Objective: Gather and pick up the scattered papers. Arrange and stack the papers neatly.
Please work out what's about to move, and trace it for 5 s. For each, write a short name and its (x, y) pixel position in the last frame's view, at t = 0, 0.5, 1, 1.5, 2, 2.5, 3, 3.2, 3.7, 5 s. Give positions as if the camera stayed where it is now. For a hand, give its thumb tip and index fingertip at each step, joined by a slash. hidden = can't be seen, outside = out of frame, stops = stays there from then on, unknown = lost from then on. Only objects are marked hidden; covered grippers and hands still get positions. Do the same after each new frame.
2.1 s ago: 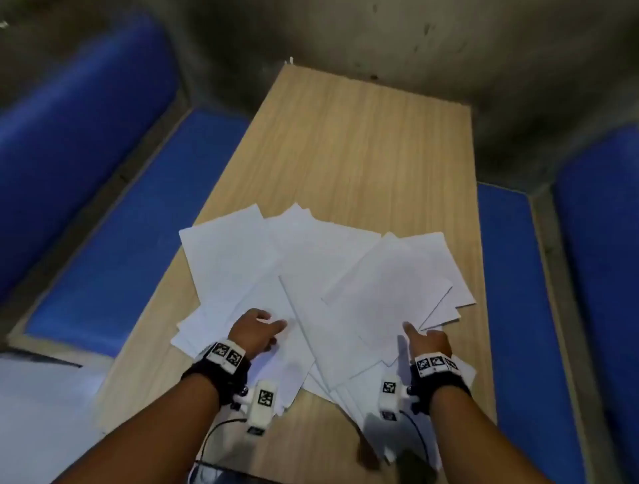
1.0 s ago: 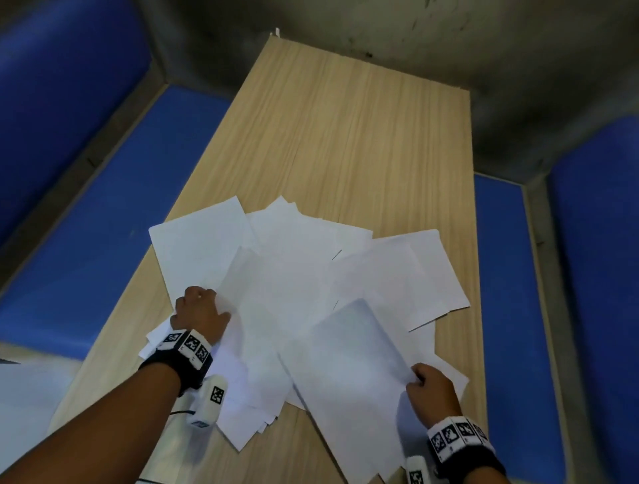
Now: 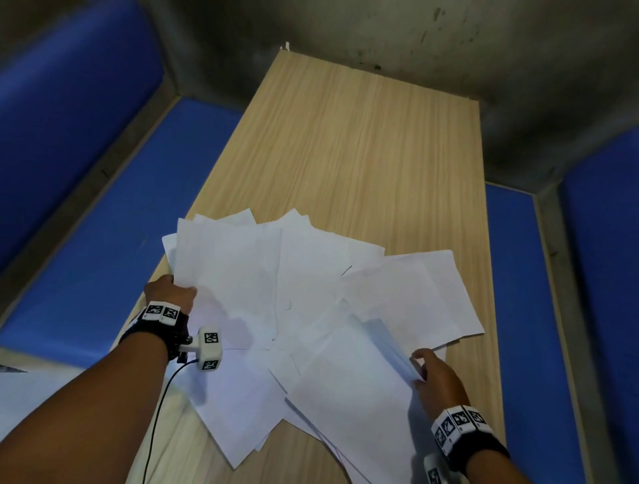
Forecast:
stack of white papers: (228, 279) (235, 267) (217, 240) (323, 374) (350, 352) (337, 382) (325, 365) (267, 342) (208, 354) (139, 375)
bunch of white paper sheets: (359, 399) (344, 403) (332, 411) hidden hidden hidden hidden hidden hidden hidden
bunch of white paper sheets: (399, 304) (399, 304) (399, 304) (399, 304) (399, 304) (399, 304) (399, 304) (399, 304) (385, 332) (272, 289)
left hand: (194, 292)/(182, 295) (199, 275)/(195, 269) (182, 260)/(185, 262) (285, 359)/(291, 354) (308, 370)/(292, 334) (305, 383)/(288, 353) (288, 385)/(287, 376) (247, 369)/(236, 361) (198, 385)/(179, 371) (142, 405)/(114, 393)
right hand: (416, 382)/(411, 364) (393, 382)/(394, 360) (390, 386)/(380, 382) (377, 374)/(385, 358) (374, 381)/(404, 343) (358, 394)/(372, 377) (375, 386)/(373, 372) (410, 350)/(411, 375) (412, 345)/(413, 351) (311, 286)/(320, 294)

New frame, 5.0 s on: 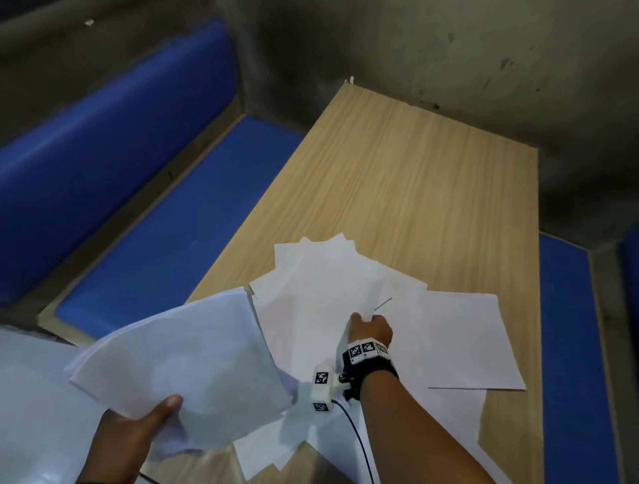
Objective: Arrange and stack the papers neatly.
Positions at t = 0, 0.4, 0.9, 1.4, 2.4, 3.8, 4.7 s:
stack of white papers: (190, 369) (188, 370) (192, 366) (209, 367) (236, 376) (351, 425) (394, 439)
bunch of white paper sheets: (324, 309) (321, 299) (352, 322) (391, 364) (563, 417) hidden hidden
left hand: (186, 399)/(162, 382) (183, 398)/(152, 378) (192, 389)/(158, 373) (205, 394)/(184, 377) (230, 403)/(206, 392) (297, 423)/(307, 412) (377, 455)/(361, 408)
right hand: (352, 311)/(359, 320) (355, 308)/(353, 307) (385, 332)/(395, 328) (414, 352)/(430, 356) (509, 349)/(522, 345) (400, 444)/(413, 411) (423, 454)/(443, 433)

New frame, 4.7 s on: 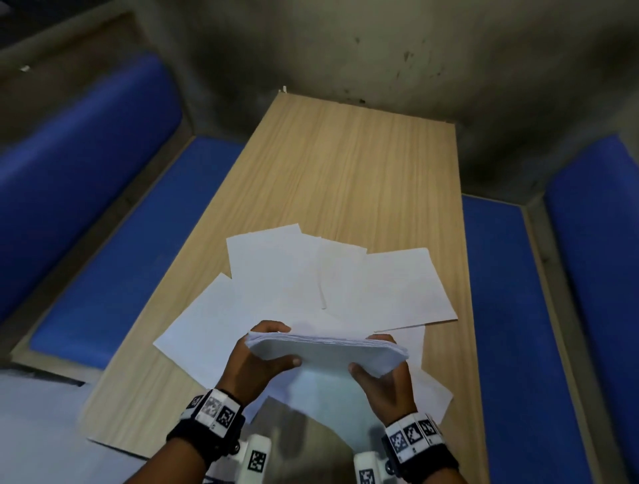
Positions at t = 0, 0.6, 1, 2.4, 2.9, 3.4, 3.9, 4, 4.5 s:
stack of white papers: (326, 357) (318, 347) (254, 353) (203, 323) (169, 332) (118, 361) (133, 348) (138, 348) (151, 346)
bunch of white paper sheets: (344, 409) (344, 409) (384, 408) (373, 399) (308, 313) (254, 287) (256, 283) (253, 280) (296, 273)
left hand: (308, 368)/(294, 338) (292, 366)/(286, 359) (246, 382)/(232, 375) (197, 345)/(187, 334) (162, 355)/(151, 344) (114, 380)/(103, 377) (130, 366)/(114, 355) (133, 370)/(119, 356) (140, 363)/(129, 353)
right hand: (354, 369)/(366, 346) (394, 381)/(385, 353) (355, 361)/(368, 325) (428, 389)/(426, 384) (361, 303)/(363, 303) (298, 287)/(317, 281) (307, 284)/(312, 282) (309, 287)/(306, 289) (342, 299)/(348, 303)

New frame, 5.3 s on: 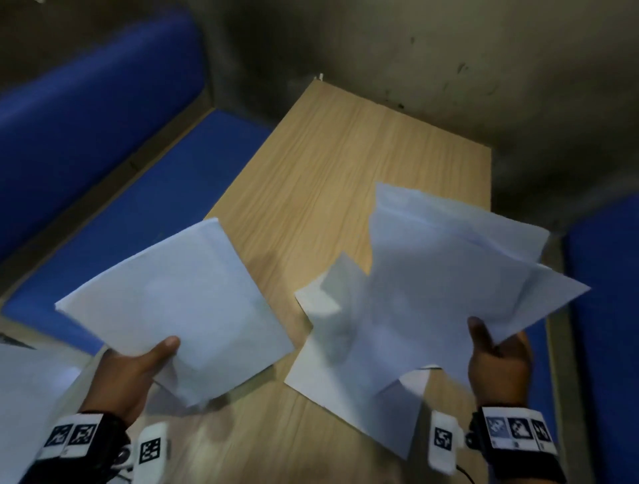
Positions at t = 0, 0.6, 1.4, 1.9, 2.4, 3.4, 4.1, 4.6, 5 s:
stack of white papers: (180, 311) (257, 330) (335, 394) (344, 415) (338, 420) (208, 358) (228, 353) (228, 342) (198, 339)
bunch of white paper sheets: (444, 284) (456, 346) hidden hidden hidden hidden hidden hidden hidden
bunch of white paper sheets: (369, 409) (369, 409) (369, 409) (369, 409) (369, 409) (365, 355) (374, 349) (367, 348) (354, 381)
left hand: (176, 338)/(167, 326) (246, 352)/(238, 338) (305, 412)/(292, 382) (316, 432)/(305, 382) (315, 446)/(305, 398) (198, 380)/(171, 356) (212, 374)/(191, 343) (224, 362)/(201, 342) (199, 358)/(175, 344)
right hand: (474, 317)/(479, 315) (504, 384)/(496, 388) (376, 437)/(392, 397) (374, 435)/(397, 398) (378, 438)/(386, 434) (377, 350)/(383, 345) (404, 301)/(383, 279) (409, 292)/(409, 291) (376, 350)/(374, 326)

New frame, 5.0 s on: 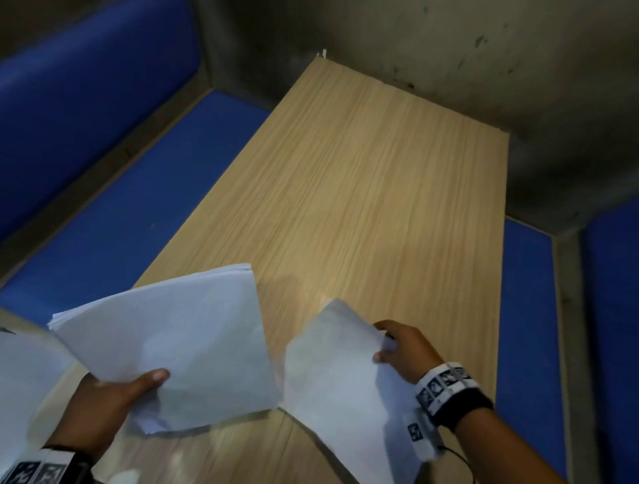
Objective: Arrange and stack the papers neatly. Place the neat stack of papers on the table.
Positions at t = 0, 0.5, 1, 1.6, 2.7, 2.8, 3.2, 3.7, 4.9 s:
stack of white papers: (178, 347) (171, 333) (171, 297) (321, 409) (351, 397) (352, 398) (345, 389) (336, 401) (323, 393)
bunch of white paper sheets: (349, 389) (339, 419) outside hidden hidden hidden hidden hidden hidden
left hand: (176, 370)/(154, 351) (159, 365)/(148, 342) (170, 326)/(157, 323) (268, 379)/(282, 383) (302, 333)/(298, 346) (303, 353)/(288, 333) (311, 389)/(296, 370) (302, 408)/(296, 384) (273, 397)/(281, 369)
right hand: (374, 357)/(373, 330) (368, 377)/(388, 349) (347, 457)/(347, 460) (363, 424)/(379, 394) (426, 373)/(416, 383) (419, 388)/(421, 383) (377, 403)/(386, 396) (360, 423)/(369, 423) (359, 418)/(381, 400)

